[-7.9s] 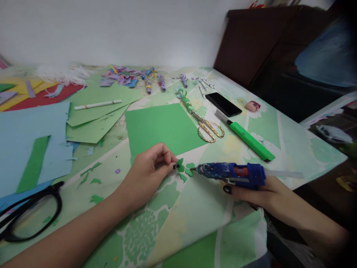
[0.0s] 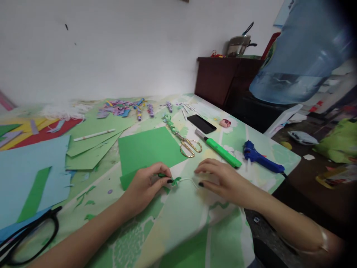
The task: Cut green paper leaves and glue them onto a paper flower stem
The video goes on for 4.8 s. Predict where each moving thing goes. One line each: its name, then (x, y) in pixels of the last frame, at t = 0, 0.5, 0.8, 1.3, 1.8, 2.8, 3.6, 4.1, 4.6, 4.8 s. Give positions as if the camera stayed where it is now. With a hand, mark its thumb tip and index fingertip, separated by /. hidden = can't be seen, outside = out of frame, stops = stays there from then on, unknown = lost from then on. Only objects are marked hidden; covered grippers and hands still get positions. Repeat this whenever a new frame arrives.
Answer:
small green paper stem with leaves: (174, 182) (160, 164) (139, 152) (144, 156) (150, 147) (144, 163) stops
left hand: (169, 177)/(171, 179) (154, 163)/(153, 160) (132, 154)/(132, 152) (141, 162)/(140, 158) (136, 155)/(137, 150) (137, 158)/(140, 158) (137, 164)/(143, 160) (138, 161)/(143, 157) (138, 162)/(142, 160) (138, 163)/(141, 162)
right hand: (202, 181)/(195, 176) (162, 176)/(156, 170) (141, 157)/(141, 154) (146, 160)/(150, 155) (156, 146)/(157, 145) (151, 160)/(151, 161) (145, 163)/(150, 164) stops

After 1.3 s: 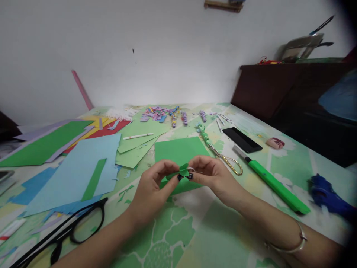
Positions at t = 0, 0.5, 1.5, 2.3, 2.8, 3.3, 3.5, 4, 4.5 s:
small green paper stem with leaves: (184, 171) (191, 162) (183, 179) stops
left hand: (179, 176)/(179, 171) (174, 167)/(176, 162) (177, 172)/(180, 173) (177, 179)/(184, 177) (177, 176)/(183, 173) (178, 177)/(182, 175) (177, 178)/(181, 177) (179, 178)/(182, 177) (181, 174)/(179, 173)
right hand: (187, 177)/(190, 171) (197, 163)/(197, 161) (190, 177)/(190, 178) (185, 180)/(189, 182) (185, 179)/(188, 182) (185, 180)/(188, 182) (185, 181)/(188, 182) (187, 179)/(188, 182) (188, 178)/(188, 178)

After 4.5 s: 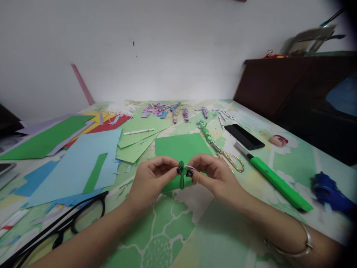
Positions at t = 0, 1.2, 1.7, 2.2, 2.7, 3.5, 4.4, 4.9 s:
left hand: (182, 169)/(179, 167) (186, 170)/(185, 169) (186, 169)/(183, 168) (186, 170)/(182, 169) (187, 173)/(182, 170) (188, 174)/(185, 172) (185, 178)/(182, 173) (180, 179)/(183, 177)

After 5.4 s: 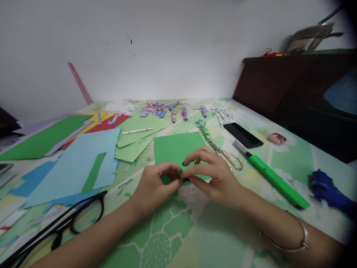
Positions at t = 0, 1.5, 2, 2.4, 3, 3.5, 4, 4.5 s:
small green paper stem with leaves: (181, 176) (184, 178) (181, 176) (175, 166) (171, 161) (178, 165) (175, 165) (185, 164)
left hand: (181, 179)/(184, 176) (181, 185)/(182, 185) (181, 181)/(180, 181) (180, 173)/(173, 171) (176, 167)/(171, 163) (176, 170)/(173, 160) (177, 169)/(176, 159) (179, 170)/(178, 170)
right hand: (190, 175)/(181, 179) (191, 174)/(191, 177) (211, 147)/(213, 148) (221, 132)/(220, 146) (196, 171)/(202, 172) (186, 175)/(183, 155) (198, 161)/(198, 164) (219, 144)/(215, 150)

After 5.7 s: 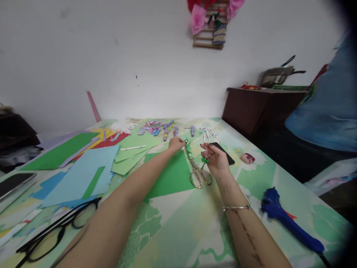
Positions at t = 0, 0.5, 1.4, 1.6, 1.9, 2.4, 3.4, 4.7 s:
small green paper stem with leaves: (205, 160) (205, 161) (153, 159) (164, 157) (165, 157) (141, 167) (142, 169) (146, 170)
light green rolled paper ornament: (188, 148) (188, 143) (143, 158) (144, 158) (146, 161) (147, 164) stops
left hand: (186, 143)/(184, 141) (190, 136)/(187, 134) (143, 163)/(143, 161) (144, 164)/(143, 161) (146, 166)/(146, 163) (148, 169)/(151, 167) (147, 171)/(150, 169) (147, 170)/(147, 168)
right hand: (209, 145)/(208, 146) (208, 145)/(207, 147) (144, 145)/(142, 144) (151, 139)/(145, 140) (155, 140)/(150, 141) (156, 140)/(149, 142) (157, 148)/(147, 152) (154, 144)/(147, 152)

